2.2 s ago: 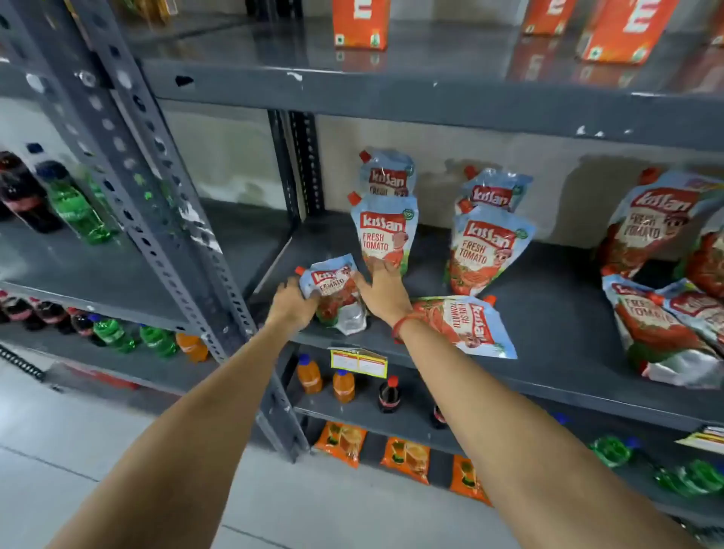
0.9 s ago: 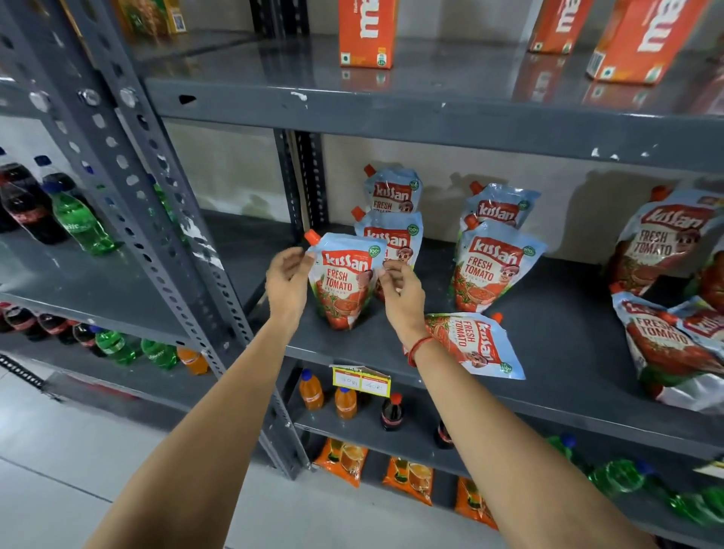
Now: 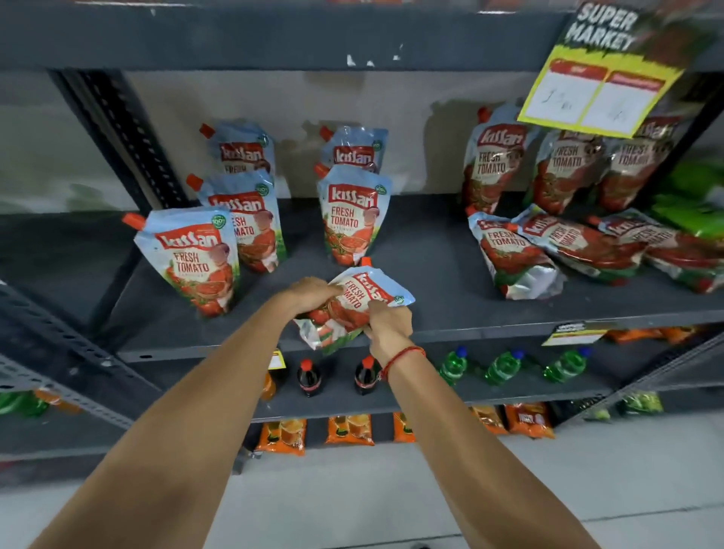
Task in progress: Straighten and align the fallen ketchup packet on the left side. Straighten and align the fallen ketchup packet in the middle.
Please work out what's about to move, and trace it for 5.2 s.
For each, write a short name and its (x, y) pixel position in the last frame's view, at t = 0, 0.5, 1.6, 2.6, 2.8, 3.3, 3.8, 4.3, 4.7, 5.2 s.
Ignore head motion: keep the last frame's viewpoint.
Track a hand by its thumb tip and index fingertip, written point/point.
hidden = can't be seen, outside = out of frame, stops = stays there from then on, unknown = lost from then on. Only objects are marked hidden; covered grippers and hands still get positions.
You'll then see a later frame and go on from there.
Kissan ketchup pouch: (352, 306) (340, 274) (322, 264) stops
Kissan ketchup pouch with yellow price strip: (515, 258) (515, 258) (515, 258) (498, 273) (498, 274) (485, 246) (506, 220) stops
Kissan ketchup pouch with yellow price strip: (577, 245) (577, 245) (577, 245) (577, 245) (577, 245) (577, 245) (577, 245) (577, 245) (564, 243) (568, 261)
left hand: (344, 289)/(335, 301) (319, 256)/(325, 257) (469, 204)/(456, 192) (487, 254)/(475, 265) (476, 254)/(478, 262) (451, 221)/(465, 222) (458, 207)/(470, 211) (500, 208)/(464, 188) (559, 249)/(541, 251) (544, 248)/(529, 253)
right hand: (373, 303)/(373, 304) (351, 246)/(354, 248) (525, 221)/(521, 219) (528, 257)/(526, 271) (521, 262)/(513, 273) (523, 233)/(497, 241) (550, 178)/(554, 177) (581, 180)/(567, 190) (590, 224)/(595, 223) (606, 236)/(611, 248)

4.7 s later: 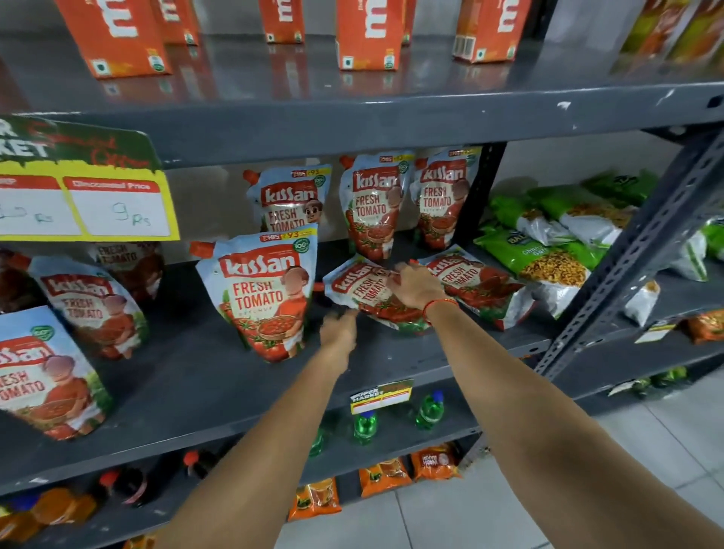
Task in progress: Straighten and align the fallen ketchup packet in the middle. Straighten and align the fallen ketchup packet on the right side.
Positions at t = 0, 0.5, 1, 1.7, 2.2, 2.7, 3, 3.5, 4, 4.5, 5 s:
Kissan ketchup pouch with yellow price strip: (377, 294) (384, 313) (384, 306) (386, 273) (381, 268) stops
Kissan ketchup pouch with yellow price strip: (477, 286) (477, 286) (477, 286) (477, 286) (464, 283) (467, 310) (471, 311) (485, 269) (494, 261) (498, 260) (515, 262)
left hand: (355, 307)/(349, 308) (351, 305)/(345, 309) (359, 284)/(363, 292) (351, 262)/(352, 260) (438, 307)/(443, 308) (450, 300)/(443, 303) (451, 299)/(448, 301) (461, 257)/(467, 259) (473, 259)/(470, 251) (486, 301)/(468, 287) (498, 317)/(474, 304)
right hand: (385, 276)/(400, 272) (400, 287)/(415, 296) (406, 273)/(403, 286) (418, 253)/(415, 251) (478, 254)/(488, 255) (489, 295)/(502, 306) (496, 293)/(499, 308) (516, 261)/(513, 266) (534, 253)/(528, 250) (536, 255)/(529, 257) (531, 279)/(511, 287)

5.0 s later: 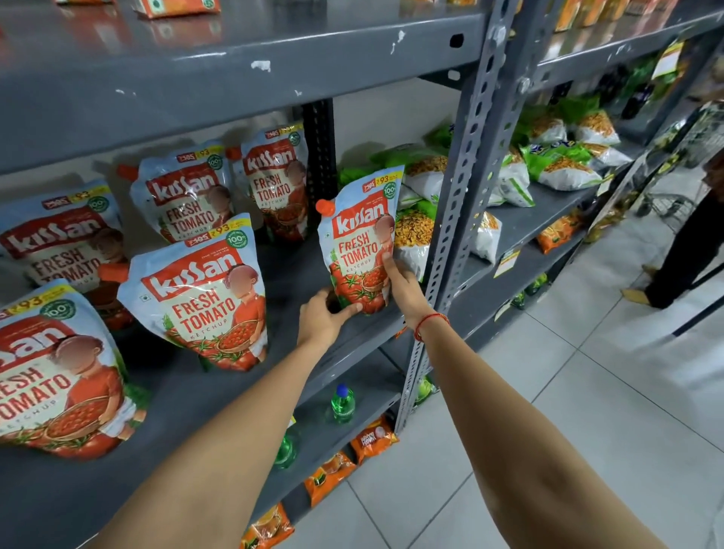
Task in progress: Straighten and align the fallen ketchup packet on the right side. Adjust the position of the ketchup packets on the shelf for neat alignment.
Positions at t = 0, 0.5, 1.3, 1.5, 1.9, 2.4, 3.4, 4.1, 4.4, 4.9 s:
Kissan ketchup pouch with yellow price strip: (52, 379) (52, 379) (52, 379) (52, 379) (52, 379) (52, 379) (52, 379) (86, 379) (123, 382) (111, 398)
Kissan ketchup pouch with yellow price strip: (204, 298) (204, 298) (219, 299) (247, 302) (278, 298) (285, 297) stops
left hand: (362, 303)/(340, 294) (368, 307)/(342, 290) (246, 357)/(210, 333) (271, 364)/(236, 338) (292, 365)/(265, 341) (260, 361)/(263, 361) (131, 421)/(140, 410) (114, 457)/(82, 429) (146, 460)/(113, 429) (90, 488)/(70, 454)
right hand: (381, 254)/(369, 267) (387, 258)/(382, 261) (251, 319)/(258, 311) (277, 321)/(280, 318) (302, 315)/(302, 312) (288, 282)/(312, 253) (110, 310)/(126, 292) (115, 440)/(138, 388) (156, 440)/(169, 391) (148, 435)/(203, 369)

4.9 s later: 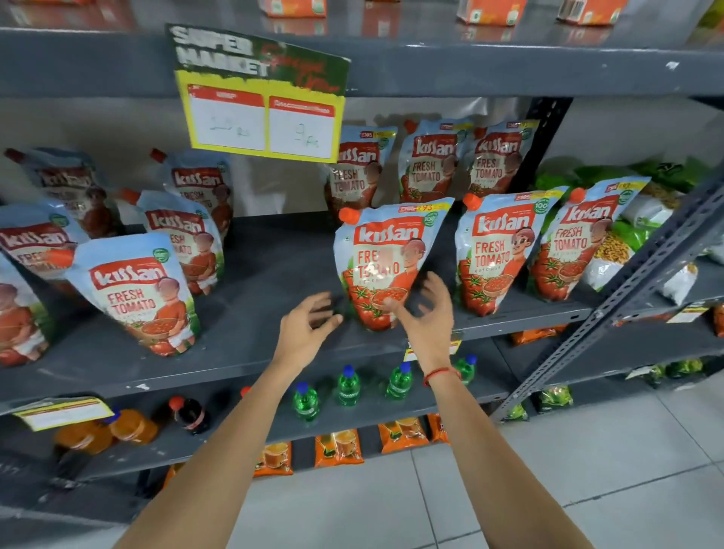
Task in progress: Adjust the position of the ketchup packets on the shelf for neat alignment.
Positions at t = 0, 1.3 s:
Kissan ketchup pouch: (138, 294) (160, 298)
left hand: (341, 318)/(329, 294) (135, 347)/(129, 318)
right hand: (387, 300)/(423, 277) (183, 343)/(203, 315)

